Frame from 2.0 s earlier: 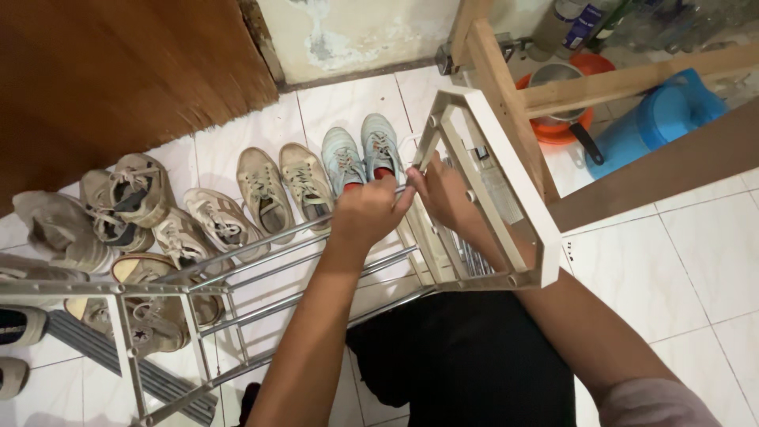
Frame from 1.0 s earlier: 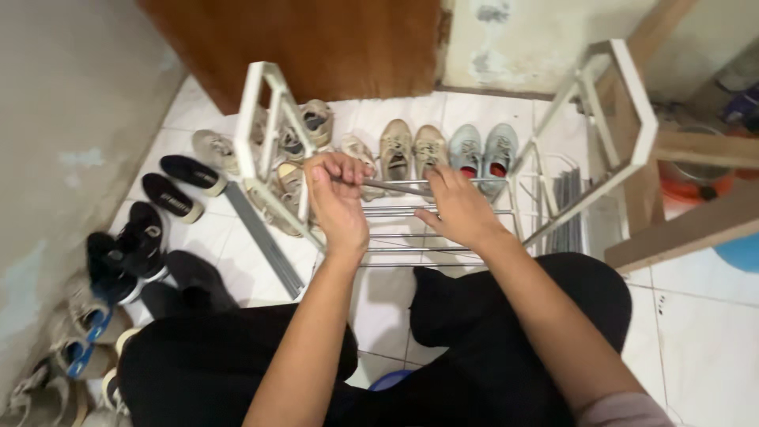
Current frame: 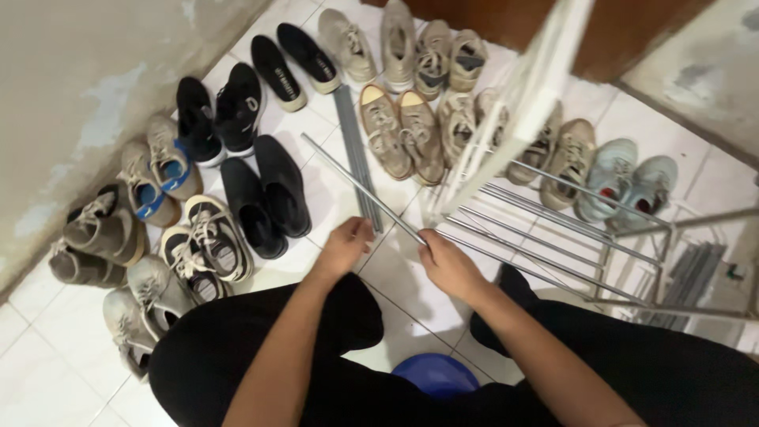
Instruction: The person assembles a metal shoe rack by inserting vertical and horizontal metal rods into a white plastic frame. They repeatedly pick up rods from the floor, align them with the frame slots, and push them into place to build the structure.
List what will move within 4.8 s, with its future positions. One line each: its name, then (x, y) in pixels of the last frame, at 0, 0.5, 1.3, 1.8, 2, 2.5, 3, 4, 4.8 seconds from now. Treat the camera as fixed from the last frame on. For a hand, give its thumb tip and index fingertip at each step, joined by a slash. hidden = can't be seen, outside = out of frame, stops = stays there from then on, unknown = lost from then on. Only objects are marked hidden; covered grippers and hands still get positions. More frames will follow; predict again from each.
white plastic shoe rack with metal rods: (569, 225) (569, 225) (569, 225) (569, 225) (569, 225) (569, 225) (569, 225) (565, 226) (555, 237)
silver metal rod: (364, 190) (356, 199) (335, 168) stops
silver metal rod: hidden hidden hidden hidden hidden hidden (540, 266) (556, 272) (547, 278)
left hand: (368, 224)/(370, 228) (363, 247)/(367, 249) (347, 243)/(342, 241) (344, 242)/(344, 238) (338, 239)/(338, 229) (350, 218)/(348, 210) (418, 225)/(419, 195) (458, 212)/(450, 191) (453, 219)/(443, 218)
right hand: (420, 247)/(420, 232) (354, 219)/(359, 213) (343, 217)/(347, 214) (349, 222)/(353, 213) (351, 221)/(356, 218) (357, 226)/(358, 223) (439, 254)/(435, 248) (453, 238)/(459, 235) (447, 235)/(450, 244)

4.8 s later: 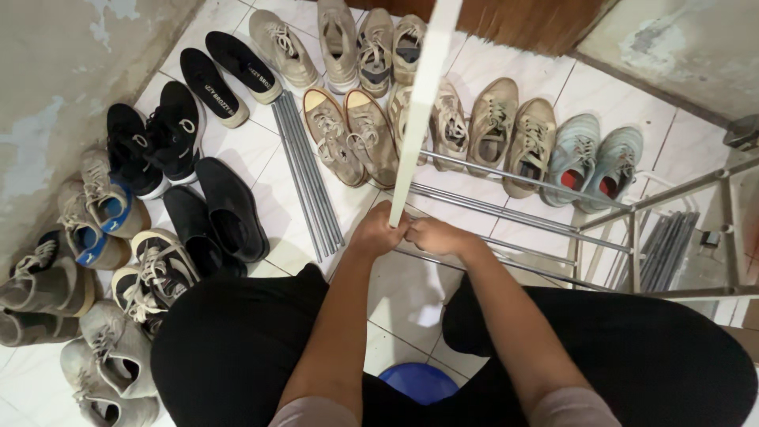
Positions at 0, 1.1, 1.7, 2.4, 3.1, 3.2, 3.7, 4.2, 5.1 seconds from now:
silver metal rod: (510, 263) (506, 256) (507, 258) (500, 257) (502, 256) (502, 256) (503, 245) (499, 253) (472, 266)
left hand: (406, 218)/(398, 217) (404, 210)/(399, 210) (409, 200)/(402, 200) (395, 193)/(392, 196) (410, 220)/(408, 212) (406, 219)/(406, 208) (402, 209)/(384, 200) (449, 249)/(459, 231) (499, 273)/(503, 267)
right hand: (404, 234)/(410, 241) (403, 238)/(407, 243) (399, 237)/(404, 224) (395, 224)/(396, 226) (398, 237)/(400, 228) (402, 234)/(404, 226) (481, 251)/(492, 245) (505, 253)/(520, 255) (586, 294)/(593, 305)

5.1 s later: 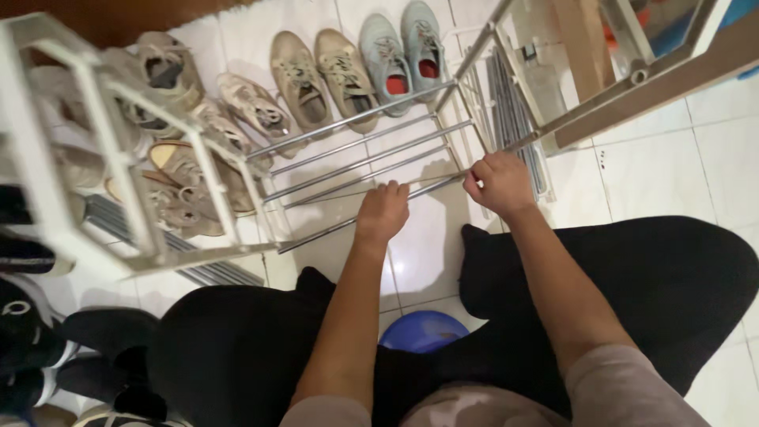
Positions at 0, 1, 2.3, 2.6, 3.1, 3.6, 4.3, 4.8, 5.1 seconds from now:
white plastic shoe rack with metal rods: (362, 154) (344, 166) (343, 171) (342, 172) (352, 165) (356, 133) stops
silver metal rod: (374, 213) (365, 213) (360, 220) (366, 227) (368, 238) (344, 237) (361, 186) (253, 226) (181, 307)
left hand: (401, 201)/(401, 194) (448, 190)/(449, 173) (460, 186)/(453, 183) (464, 185)/(452, 187) (444, 198)/(430, 208) (430, 203)/(423, 195) (372, 166)/(360, 146) (171, 266)/(178, 262) (39, 362)/(58, 359)
right hand: (470, 173)/(481, 179) (469, 160)/(477, 160) (467, 166)/(474, 171) (471, 166)/(476, 168) (485, 157)/(488, 162) (442, 221)/(458, 190) (363, 223)/(354, 215) (330, 207)/(351, 195) (297, 270)/(316, 259)

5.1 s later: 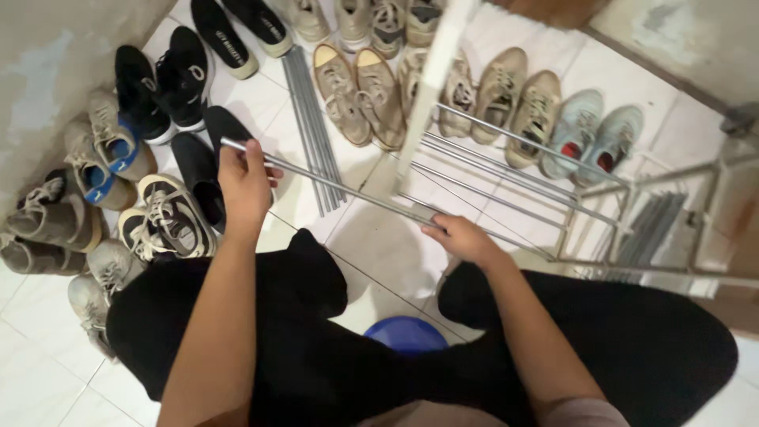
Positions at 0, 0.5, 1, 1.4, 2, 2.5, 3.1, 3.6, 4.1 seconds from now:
white plastic shoe rack with metal rods: (528, 178) (528, 178) (528, 178) (528, 178) (528, 178) (528, 178) (528, 178) (528, 178) (512, 170)
silver metal rod: (334, 185) (303, 132) (303, 137) (296, 132) (294, 137) (295, 136) (289, 129) stops
left hand: (255, 142)/(257, 150) (303, 190)/(302, 193) (317, 210)/(305, 208) (326, 213)/(316, 211) (315, 225)/(300, 211) (316, 222)/(305, 195) (312, 211)/(309, 197) (339, 183)/(343, 169) (391, 192)/(380, 163)
right hand: (424, 231)/(438, 235) (345, 208)/(346, 205) (317, 192)/(322, 195) (305, 178)/(314, 182) (304, 185)/(314, 186) (328, 192)/(331, 174) (331, 198)/(334, 181) (356, 213)/(360, 209) (454, 207)/(457, 206)

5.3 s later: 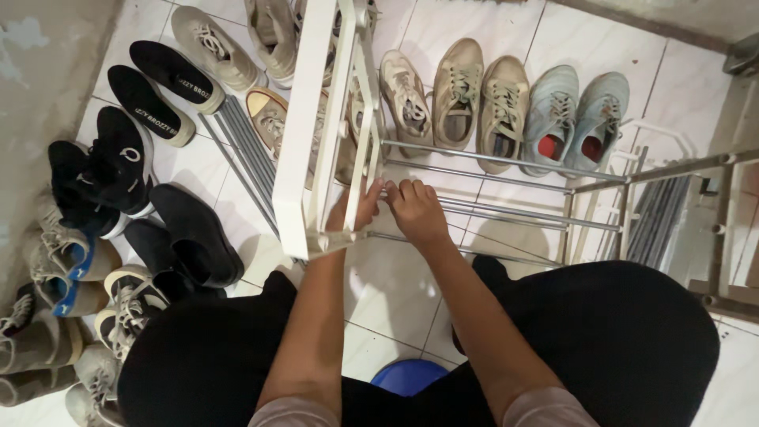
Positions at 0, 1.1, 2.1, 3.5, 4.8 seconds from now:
white plastic shoe rack with metal rods: (492, 196) (473, 197) (475, 203) (473, 219) (473, 219)
silver metal rod: (500, 210) (483, 213) (486, 226) (482, 204) (443, 211)
left hand: (381, 184)/(375, 190) (356, 190)/(359, 210) (357, 194)/(360, 221) (324, 230)/(321, 230) (469, 235)/(472, 208)
right hand: (388, 199)/(391, 185) (377, 212)/(373, 198) (365, 214)/(378, 212) (407, 215)/(409, 201) (562, 236)/(576, 217)

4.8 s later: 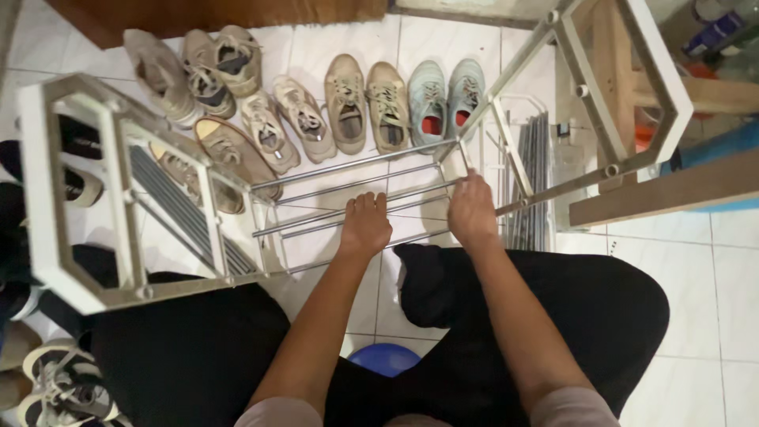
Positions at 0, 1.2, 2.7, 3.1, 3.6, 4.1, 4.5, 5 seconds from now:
white plastic shoe rack with metal rods: (362, 199) (353, 196) (358, 194) (356, 193) (348, 197) (341, 201) stops
silver metal rod: (362, 208) (348, 218) (348, 223) (316, 237) (316, 243) (327, 242) (351, 229) (322, 188)
left hand: (383, 220)/(379, 195) (458, 197)/(451, 189) (460, 190)/(452, 195) (427, 210)/(412, 220) (418, 218)/(410, 219) (415, 219)/(414, 209) (434, 215)/(442, 191) (309, 212)/(296, 192)
right hand: (456, 196)/(461, 177) (466, 175)/(473, 179) (463, 180)/(472, 187) (465, 174)/(470, 187) (478, 175)/(487, 185) (453, 254)/(463, 247) (363, 244)/(345, 220) (334, 189)/(329, 187)

